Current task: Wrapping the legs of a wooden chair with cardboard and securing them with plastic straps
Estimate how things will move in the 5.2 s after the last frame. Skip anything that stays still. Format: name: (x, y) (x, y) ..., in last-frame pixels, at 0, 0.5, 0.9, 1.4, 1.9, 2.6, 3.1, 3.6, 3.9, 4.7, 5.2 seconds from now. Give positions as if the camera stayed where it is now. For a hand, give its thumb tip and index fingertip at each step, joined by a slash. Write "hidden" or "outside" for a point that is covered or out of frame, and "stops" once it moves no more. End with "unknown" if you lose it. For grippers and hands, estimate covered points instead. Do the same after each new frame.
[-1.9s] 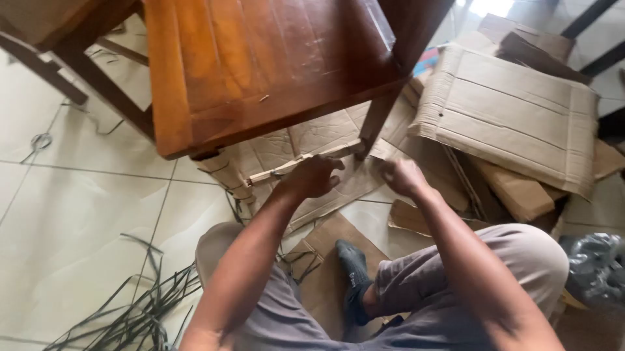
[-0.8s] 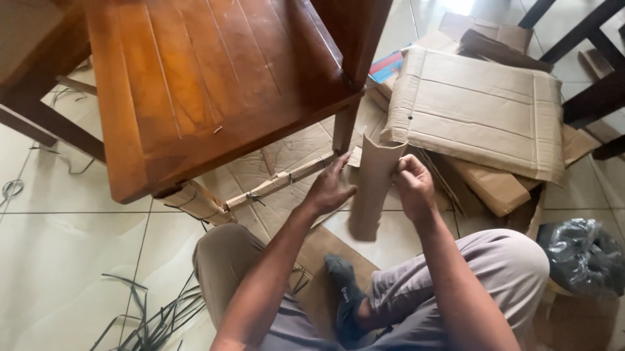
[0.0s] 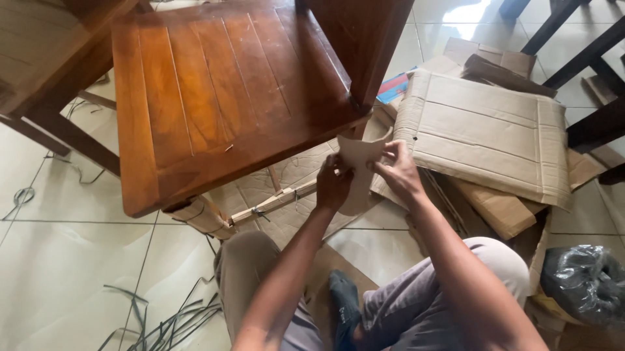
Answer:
wooden chair: (244, 107) (244, 107) (244, 107) (244, 107) (255, 102) (239, 92) (227, 98) (224, 98) (227, 95) (225, 107) (225, 107)
folded cardboard strip: (359, 174) (354, 151) (352, 152) (354, 155) (348, 161) (324, 174) (296, 192) (296, 202) (298, 196) (293, 200) (292, 200)
left hand: (354, 170)/(344, 159) (352, 149)/(342, 142) (341, 161)/(332, 147) (304, 200)/(290, 202) (278, 212)/(260, 212) (256, 199)/(239, 197) (223, 198)/(209, 189) (242, 189)/(233, 178) (318, 194)/(295, 175) (312, 190)/(304, 184) (316, 192)/(304, 180)
right hand: (368, 167)/(384, 148) (350, 150)/(361, 132) (342, 142)/(356, 131) (348, 138)/(351, 129) (347, 141)/(350, 133) (327, 155)/(334, 145) (288, 185)/(304, 167) (312, 192)/(301, 168) (311, 189)/(302, 169) (313, 199)/(305, 181) (314, 203)/(309, 186)

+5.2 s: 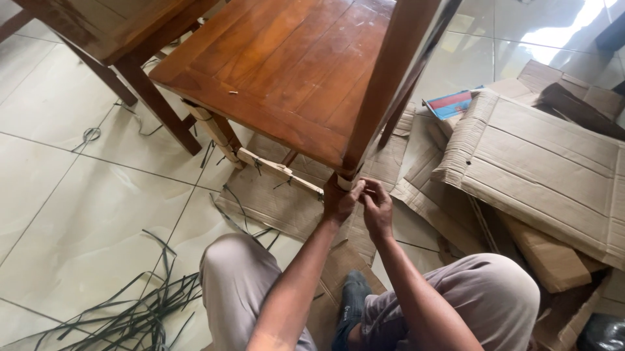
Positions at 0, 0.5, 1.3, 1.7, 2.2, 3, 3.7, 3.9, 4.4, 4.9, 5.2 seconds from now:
folded cardboard strip: (345, 187) (349, 189) (351, 193) (350, 200) (341, 199) (341, 199) (341, 199) (341, 199) (341, 199) (341, 199) (345, 203)
short black plastic strap: (272, 242) (272, 242) (272, 242) (272, 242) (272, 242) (272, 245) (286, 245) (290, 249) (305, 237) (339, 232) (377, 224)
left hand: (368, 184)/(358, 171) (377, 192)/(353, 169) (375, 197)/(343, 169) (362, 214)/(331, 185) (288, 248)/(279, 241) (284, 262)/(282, 259) (273, 241)/(283, 243) (275, 236)/(284, 243) (299, 234)/(302, 242) (344, 248)/(341, 252) (342, 221)/(331, 213)
right hand: (363, 195)/(362, 178) (367, 196)/(368, 180) (365, 208)/(370, 195) (375, 225)/(380, 211) (325, 264)/(326, 257) (304, 260)/(304, 258) (297, 258)/(294, 264) (297, 261)/(296, 270) (303, 240)/(304, 234) (340, 226)/(339, 228) (384, 221)/(381, 223)

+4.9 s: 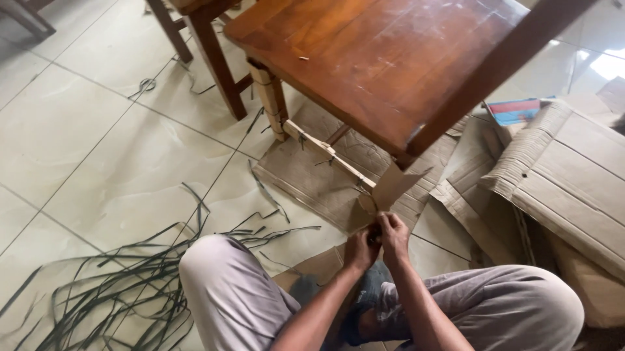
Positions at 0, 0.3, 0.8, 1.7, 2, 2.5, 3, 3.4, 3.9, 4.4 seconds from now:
folded cardboard strip: (393, 185) (393, 191) (396, 177) (398, 173) (401, 171) (405, 173) (403, 175) (397, 178) stops
short black plastic strap: (377, 220) (419, 219) (428, 184) (389, 171) (389, 172) (381, 172) (387, 185) (393, 187) (389, 189) (387, 190)
left hand: (382, 237)/(377, 240) (387, 209)/(377, 199) (416, 179)/(395, 165) (391, 180)/(395, 155) (391, 182)/(392, 150) (377, 170)/(377, 171) (392, 183)/(390, 184) (398, 192)/(392, 193) (391, 197)/(385, 196) (391, 203)/(390, 201)
right hand: (381, 214)/(378, 216) (428, 216)/(425, 218) (432, 185)/(433, 179) (389, 174)/(404, 158) (388, 174)/(402, 158) (397, 176)/(410, 152) (410, 180)/(420, 163) (393, 204)/(389, 198) (403, 205)/(394, 205) (383, 191)/(389, 191)

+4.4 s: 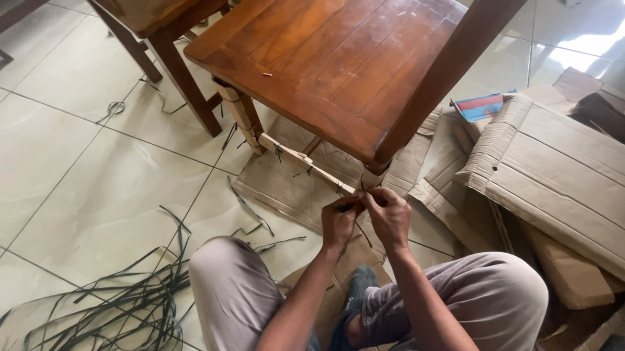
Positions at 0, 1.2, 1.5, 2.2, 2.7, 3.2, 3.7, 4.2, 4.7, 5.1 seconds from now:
short black plastic strap: (362, 193) (363, 191) (365, 192) (367, 191) (369, 195) (368, 182) (370, 183) (370, 181) (364, 185) (359, 185)
left hand: (367, 206)/(366, 204) (360, 197)/(360, 196) (365, 195)/(363, 194) (359, 185)/(362, 196) (364, 199)/(362, 196) (342, 175)/(339, 181) (338, 163)/(340, 169) (334, 168)/(332, 174) (358, 187)/(364, 200) (330, 172)/(345, 176)
right hand: (358, 194)/(365, 194) (373, 202)/(366, 197) (367, 199)/(367, 199) (372, 199)/(369, 204) (374, 202)/(373, 201) (390, 193)/(387, 190) (386, 200)/(380, 192) (383, 200)/(379, 189) (362, 192)/(360, 186) (366, 189)/(363, 189)

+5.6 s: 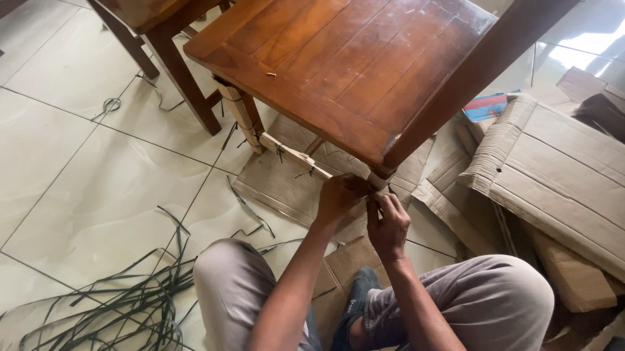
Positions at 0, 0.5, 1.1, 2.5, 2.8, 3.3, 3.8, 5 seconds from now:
left hand: (370, 190)/(367, 189) (369, 190)/(368, 197) (368, 192)/(370, 191) (364, 191)/(363, 192) (363, 192)/(360, 187) (369, 193)/(366, 190) (356, 185)/(359, 186) (355, 169)/(357, 173)
right hand: (371, 198)/(370, 198) (375, 193)/(377, 190) (377, 196)/(375, 191) (366, 197)/(366, 195) (367, 196)/(368, 196) (370, 198)/(369, 197) (377, 198)/(376, 196) (391, 210)/(381, 205)

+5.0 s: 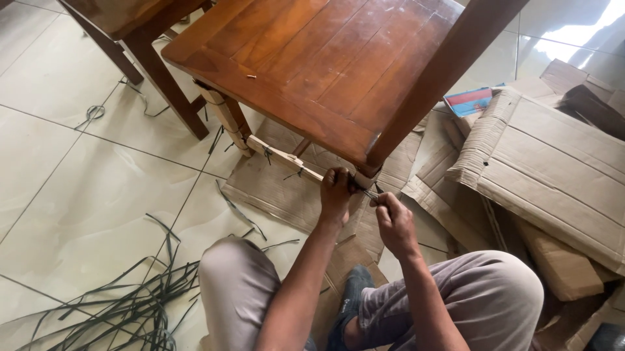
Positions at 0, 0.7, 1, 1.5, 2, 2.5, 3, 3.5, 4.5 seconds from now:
curved dark plastic strap: (239, 211) (239, 211) (239, 211) (239, 211) (239, 211) (239, 211) (239, 211) (239, 211) (354, 230)
left hand: (346, 169)/(348, 173) (367, 195)/(347, 167) (366, 192)/(352, 172) (376, 195)/(351, 173) (372, 196)/(353, 177) (339, 213)/(332, 197) (293, 245)/(286, 233) (276, 235)/(259, 229) (345, 246)/(349, 242)
right hand: (382, 209)/(373, 205) (398, 194)/(388, 186) (420, 192)/(404, 189) (408, 200)/(395, 199) (396, 206)/(389, 205) (372, 216)/(369, 216) (329, 234)/(328, 234) (324, 242)/(325, 244) (374, 226)/(371, 222)

